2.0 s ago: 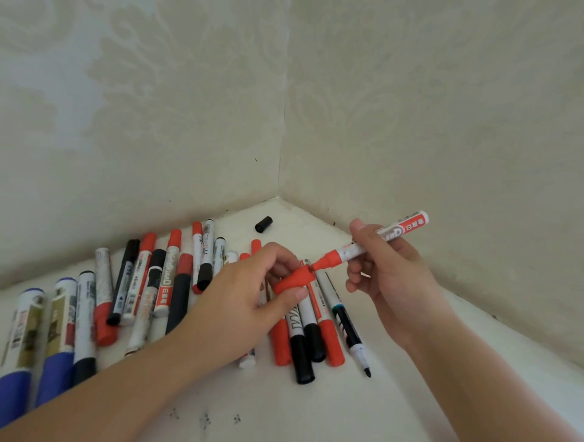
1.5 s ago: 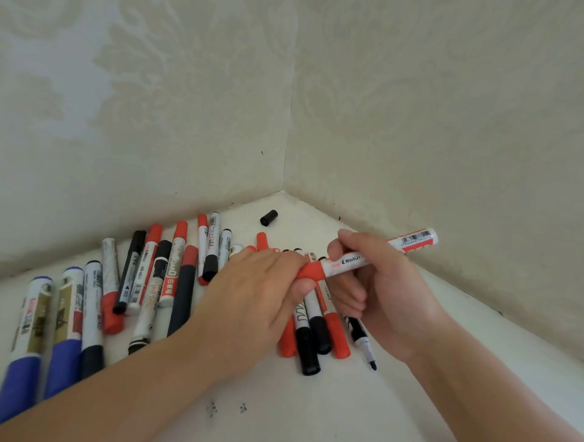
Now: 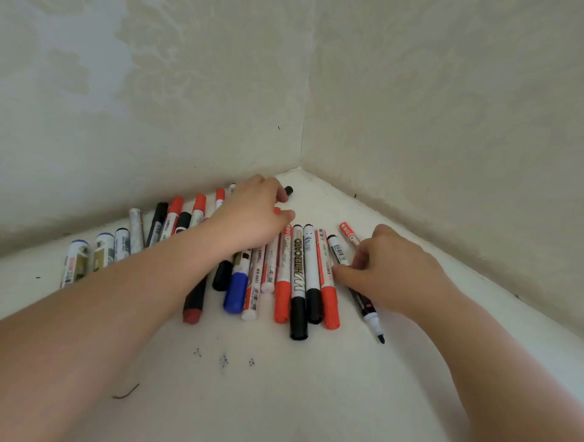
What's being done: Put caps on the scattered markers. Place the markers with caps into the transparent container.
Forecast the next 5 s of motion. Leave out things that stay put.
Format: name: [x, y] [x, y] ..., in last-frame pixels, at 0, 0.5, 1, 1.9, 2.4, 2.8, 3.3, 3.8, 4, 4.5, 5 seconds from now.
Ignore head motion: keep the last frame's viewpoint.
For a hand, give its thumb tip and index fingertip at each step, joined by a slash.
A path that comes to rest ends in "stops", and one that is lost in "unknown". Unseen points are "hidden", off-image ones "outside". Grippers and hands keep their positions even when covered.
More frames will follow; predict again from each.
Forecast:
black-and-white labelled marker: [356, 287] [391, 234] [354, 235] [322, 255] [317, 267] [329, 259] [340, 275] [311, 276] stops
black marker cap: [287, 191] [307, 181] [241, 274] [253, 280] [246, 295] [277, 307] [350, 311] [342, 318] stops
left hand: [294, 206]/[287, 192] [307, 188]/[310, 175] [264, 278]/[263, 263] [279, 278]/[273, 262] [278, 288]/[250, 306] [300, 313]/[278, 317] [296, 325]/[289, 302] [241, 238]/[256, 235] [64, 215]/[114, 212] outside outside
right hand: [332, 259]/[354, 273] [385, 201]/[382, 224] [352, 217]/[335, 237] [308, 232]/[301, 261] [298, 244]/[298, 283] [311, 219]/[312, 284] [335, 243]/[342, 233] [323, 236]/[316, 243] [248, 260]/[232, 270] [61, 239]/[37, 239] [49, 270]/[81, 238]

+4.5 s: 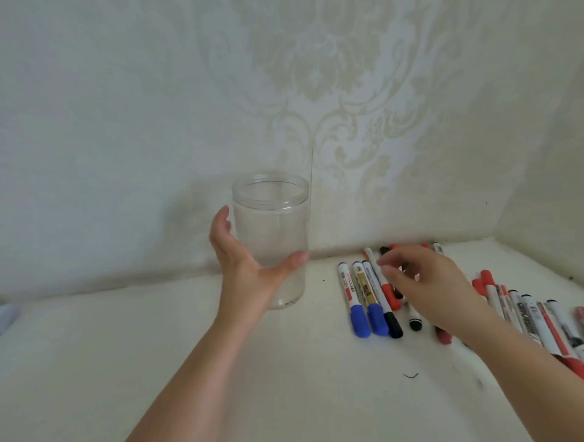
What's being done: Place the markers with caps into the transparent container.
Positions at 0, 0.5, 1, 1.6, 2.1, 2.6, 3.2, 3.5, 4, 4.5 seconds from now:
transparent plastic container: [272, 239] [316, 235] [316, 243] [345, 279] [314, 245] [320, 249] [320, 251] [327, 254] [332, 254] [337, 258]
bunch of two blue markers and one black marker: [368, 299] [368, 299] [355, 291] [367, 293] [317, 271] [323, 274] [326, 276] [333, 275] [337, 276] [344, 280]
worn white marker with red cap: [382, 279] [382, 279] [382, 279] [382, 279] [382, 279] [423, 213] [306, 289] [314, 290] [319, 290] [325, 294]
pair of red-capped and all-black markers: [396, 272] [396, 272] [396, 272] [396, 272] [396, 272] [396, 272] [396, 272] [396, 272] [385, 275] [487, 197]
left hand: [311, 255]/[236, 208] [323, 289]/[283, 208] [319, 297]/[285, 216] [339, 315]/[317, 232] [318, 302]/[288, 225] [318, 305]/[293, 229] [324, 303]/[290, 224] [324, 304]/[300, 228] [332, 309]/[300, 224] [335, 308]/[301, 223]
right hand: [382, 263]/[371, 261] [354, 279]/[359, 262] [368, 298]/[369, 286] [369, 296]/[352, 258] [371, 273]/[372, 267] [442, 213]/[422, 213] [388, 221]/[381, 212] [399, 268]/[386, 258] [389, 285]/[388, 263] [444, 183]/[450, 212]

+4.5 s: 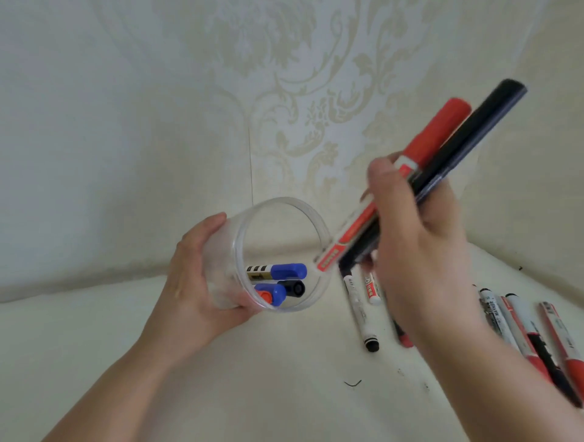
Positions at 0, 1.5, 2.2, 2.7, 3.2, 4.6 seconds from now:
bunch of two blue markers and one black marker: [276, 280] [283, 275] [278, 285] [285, 281] [292, 277] [296, 276]
worn white marker with red cap: [261, 297] [259, 294] [266, 305] [270, 303] [275, 301] [274, 300]
pair of red-capped and all-black markers: [420, 178] [272, 278] [269, 288] [278, 285] [287, 282] [280, 280]
pair of white markers with black and red caps: [364, 301] [343, 280] [311, 223] [296, 273] [254, 294] hidden
pair of red-capped markers with black and white barrels: [397, 273] [397, 273] [397, 273] [397, 273] [397, 273] [441, 196]
left hand: [267, 312]/[225, 215] [264, 314]/[221, 216] [272, 316]/[235, 230] [272, 316]/[233, 227] [271, 329]/[233, 221] [277, 312]/[233, 216]
right hand: [370, 161]/[378, 196] [335, 281]/[347, 266] [265, 219]/[283, 217] [222, 292]/[262, 253] [371, 231]/[367, 225] [448, 121]/[422, 172]

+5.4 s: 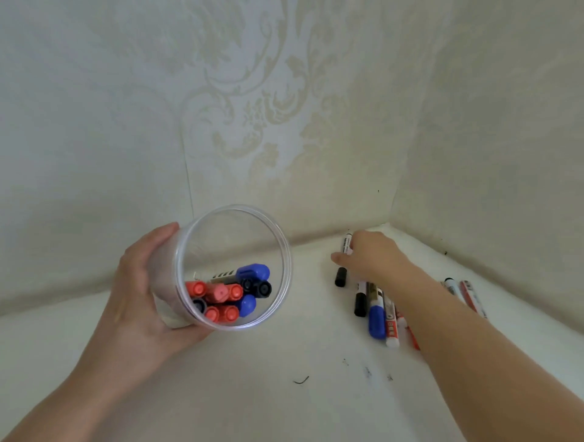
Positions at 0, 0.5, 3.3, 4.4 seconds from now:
transparent plastic container: [223, 269] [225, 267] [237, 287] [244, 274]
bunch of two blue markers and one black marker: [246, 284] [247, 284] [270, 304] [276, 303]
worn white marker with red cap: [228, 314] [229, 311] [241, 330] [249, 324]
pair of red-capped and all-black markers: [240, 290] [241, 289] [255, 306] [261, 300]
pair of white markers with black and red caps: [205, 310] [207, 307] [215, 328] [226, 320]
pair of red-capped markers with black and white barrels: [206, 291] [209, 290] [216, 307] [224, 299]
pair of black-capped white markers: [352, 276] [319, 248] [251, 291] [211, 298]
bunch of two red markers and one blue marker: [386, 317] [386, 317] [386, 327] [365, 233]
left hand: [224, 341]/[184, 231] [227, 329]/[184, 227] [227, 348]/[211, 236] [248, 340]/[201, 237]
right hand: [334, 252]/[353, 260] [322, 264]/[327, 247] [361, 293]/[375, 275] [283, 232]/[281, 229]

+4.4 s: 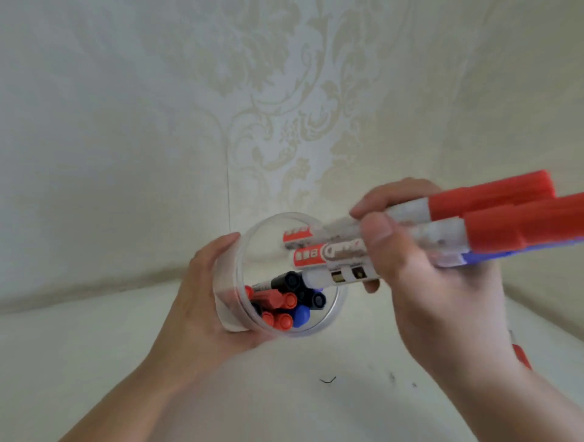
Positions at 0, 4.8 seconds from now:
right hand: [348, 232]/[348, 229] [417, 313]/[395, 311]

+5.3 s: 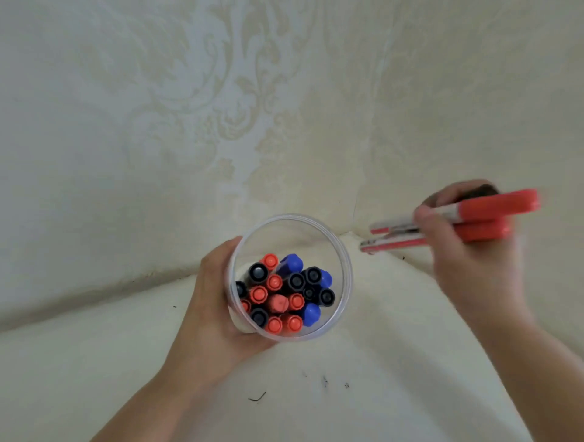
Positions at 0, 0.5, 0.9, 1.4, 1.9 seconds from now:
bunch of two red markers and one black marker: [350, 287] [362, 223] [304, 257] [303, 257] [295, 254]
left hand: [284, 336]/[247, 248] [294, 330]/[251, 239] [291, 325]/[245, 240] [292, 337]/[245, 244] [290, 338]/[238, 242]

